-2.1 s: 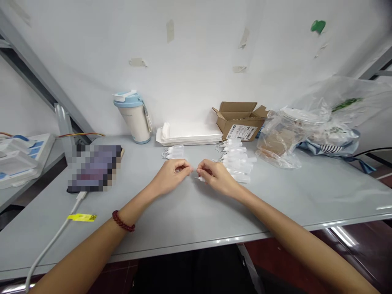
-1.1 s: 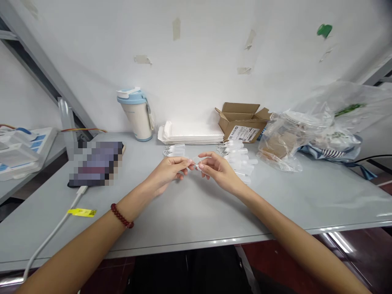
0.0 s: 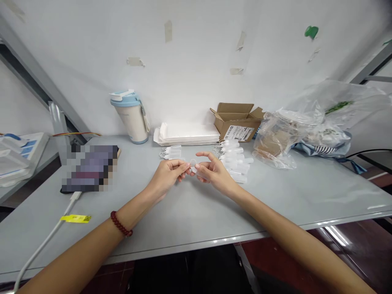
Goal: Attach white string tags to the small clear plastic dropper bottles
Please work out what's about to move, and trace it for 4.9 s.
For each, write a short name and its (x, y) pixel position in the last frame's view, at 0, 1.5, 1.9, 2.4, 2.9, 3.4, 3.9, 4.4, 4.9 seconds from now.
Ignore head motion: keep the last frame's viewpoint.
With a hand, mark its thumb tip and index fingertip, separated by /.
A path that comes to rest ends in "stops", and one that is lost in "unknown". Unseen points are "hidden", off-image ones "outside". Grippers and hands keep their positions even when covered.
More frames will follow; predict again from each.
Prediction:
small clear dropper bottle with string: (198, 170) (198, 174) (179, 164) (177, 163) (175, 168) stops
small clear dropper bottle with string: hidden hidden hidden hidden (222, 170) (207, 170) (202, 175) stops
left hand: (192, 163)/(192, 172) (189, 168)/(186, 175) (172, 162)/(167, 168) (169, 161)/(161, 170) (167, 154)/(158, 168) (192, 167)/(191, 163) (184, 169)/(187, 169) (191, 168)/(188, 177) (185, 158)/(180, 167)
right hand: (195, 165)/(196, 157) (195, 163)/(194, 161) (219, 160)/(213, 158) (223, 180)/(220, 176) (221, 172)/(218, 174) (202, 162)/(205, 163) (195, 168)/(198, 169) (196, 165)/(198, 169) (194, 169)/(194, 168)

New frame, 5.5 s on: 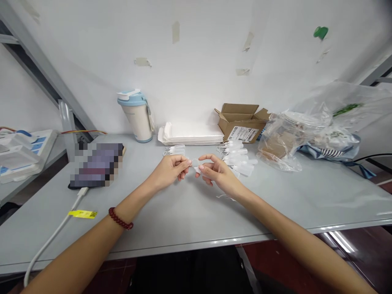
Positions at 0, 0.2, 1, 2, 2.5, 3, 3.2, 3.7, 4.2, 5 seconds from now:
small clear dropper bottle with string: (202, 170) (203, 169) (202, 170) (200, 168) (199, 170) (179, 151) stops
small clear dropper bottle with string: (242, 196) (242, 196) (242, 196) (242, 196) (242, 196) (242, 196) (243, 198) (209, 174) (205, 169) (209, 164)
left hand: (194, 162)/(187, 171) (193, 161)/(187, 171) (195, 164)/(190, 172) (196, 163)/(189, 170) (192, 167)/(185, 175) (171, 151)/(170, 157) (167, 150)/(165, 152) (193, 160)/(194, 166) (191, 162)/(190, 172) (193, 161)/(190, 170)
right hand: (199, 165)/(200, 161) (200, 165)/(200, 161) (198, 165)/(200, 161) (198, 165)/(199, 159) (198, 168)/(198, 160) (236, 191)/(232, 182) (241, 205)/(243, 198) (204, 176)/(205, 175) (201, 173)/(206, 169) (204, 167)/(207, 163)

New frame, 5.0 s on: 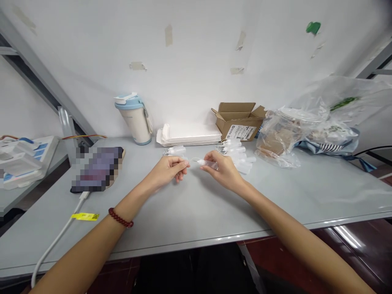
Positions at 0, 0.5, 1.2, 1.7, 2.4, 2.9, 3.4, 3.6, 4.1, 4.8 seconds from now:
small clear dropper bottle with string: (206, 163) (203, 166) (202, 168) (202, 171) (203, 165) (188, 158) (180, 156) stops
small clear dropper bottle with string: hidden hidden hidden hidden hidden hidden hidden (227, 167) (219, 171) (204, 165)
left hand: (190, 161)/(188, 170) (191, 161)/(190, 170) (194, 166)/(189, 174) (194, 168)/(189, 177) (191, 161)/(188, 173) (180, 155)/(177, 162) (170, 156)/(169, 162) (166, 153)/(166, 160) (177, 157)/(177, 163) (186, 169)/(191, 168)
right hand: (202, 167)/(205, 163) (199, 170)/(202, 165) (199, 172)/(201, 169) (199, 173)/(201, 173) (199, 169)/(200, 167) (206, 161)/(206, 161) (219, 158)/(220, 162) (225, 162)/(224, 161) (220, 174)/(220, 174) (204, 162)/(206, 173)

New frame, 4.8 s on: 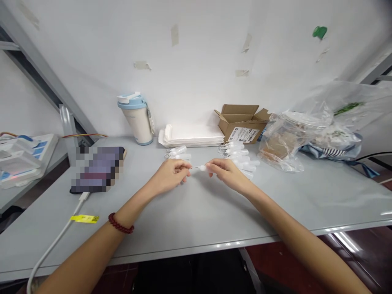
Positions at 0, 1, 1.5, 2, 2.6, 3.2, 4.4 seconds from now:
small clear dropper bottle with string: (207, 168) (207, 168) (205, 170) (205, 173) (205, 170) (204, 174) (183, 164)
left hand: (189, 172)/(193, 171) (197, 167)/(192, 174) (197, 170)/(193, 176) (199, 174)/(194, 181) (198, 170)/(196, 179) (197, 174)/(193, 182) (177, 162)/(172, 169)
right hand: (208, 165)/(209, 176) (207, 161)/(207, 170) (204, 165)/(205, 171) (202, 167)/(204, 171) (204, 163)/(205, 170) (202, 168)/(203, 174) (231, 166)/(230, 161)

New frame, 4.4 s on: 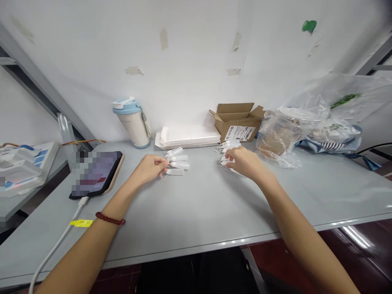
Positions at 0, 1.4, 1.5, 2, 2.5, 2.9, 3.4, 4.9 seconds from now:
small clear dropper bottle with string: hidden (223, 166) (221, 166) (204, 169) (204, 168) (202, 171) stops
left hand: (173, 163)/(168, 170) (186, 175)/(180, 184) (186, 174)/(181, 183) (191, 171)/(190, 160) (191, 170)/(190, 175) (190, 169)/(189, 172) (191, 170)/(190, 174) (192, 171)/(192, 175)
right hand: (228, 164)/(227, 160) (221, 170)/(215, 165) (219, 168)/(213, 164) (200, 171)/(200, 168) (202, 167)/(200, 163) (201, 168)/(198, 163) (200, 171)/(197, 166) (198, 171)/(198, 166)

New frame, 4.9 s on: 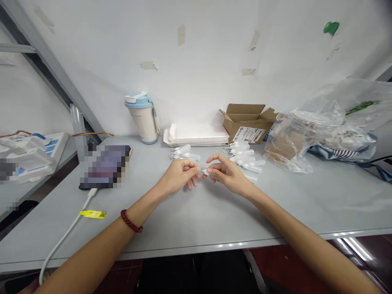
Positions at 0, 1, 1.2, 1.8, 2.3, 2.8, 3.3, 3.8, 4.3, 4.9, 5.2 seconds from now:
small clear dropper bottle with string: (210, 171) (211, 174) (210, 175) (191, 157) stops
small clear dropper bottle with string: (249, 178) (249, 178) (249, 178) (248, 177) (247, 177) (236, 174) (216, 174) stops
left hand: (202, 169)/(201, 173) (203, 173)/(201, 180) (202, 173)/(200, 181) (180, 157)/(178, 161) (180, 157)/(176, 161) (184, 154)/(177, 161) (200, 167)/(197, 174) (202, 171)/(199, 172) (202, 164)/(197, 172) stops
right hand: (208, 170)/(208, 165) (208, 172)/(208, 166) (208, 172)/(208, 166) (221, 177)/(221, 170) (245, 181)/(245, 174) (236, 178)/(233, 175) (214, 179)/(211, 176) (212, 178)/(215, 174) (209, 179)/(212, 174) (207, 181)/(212, 176) (206, 183)/(216, 185)

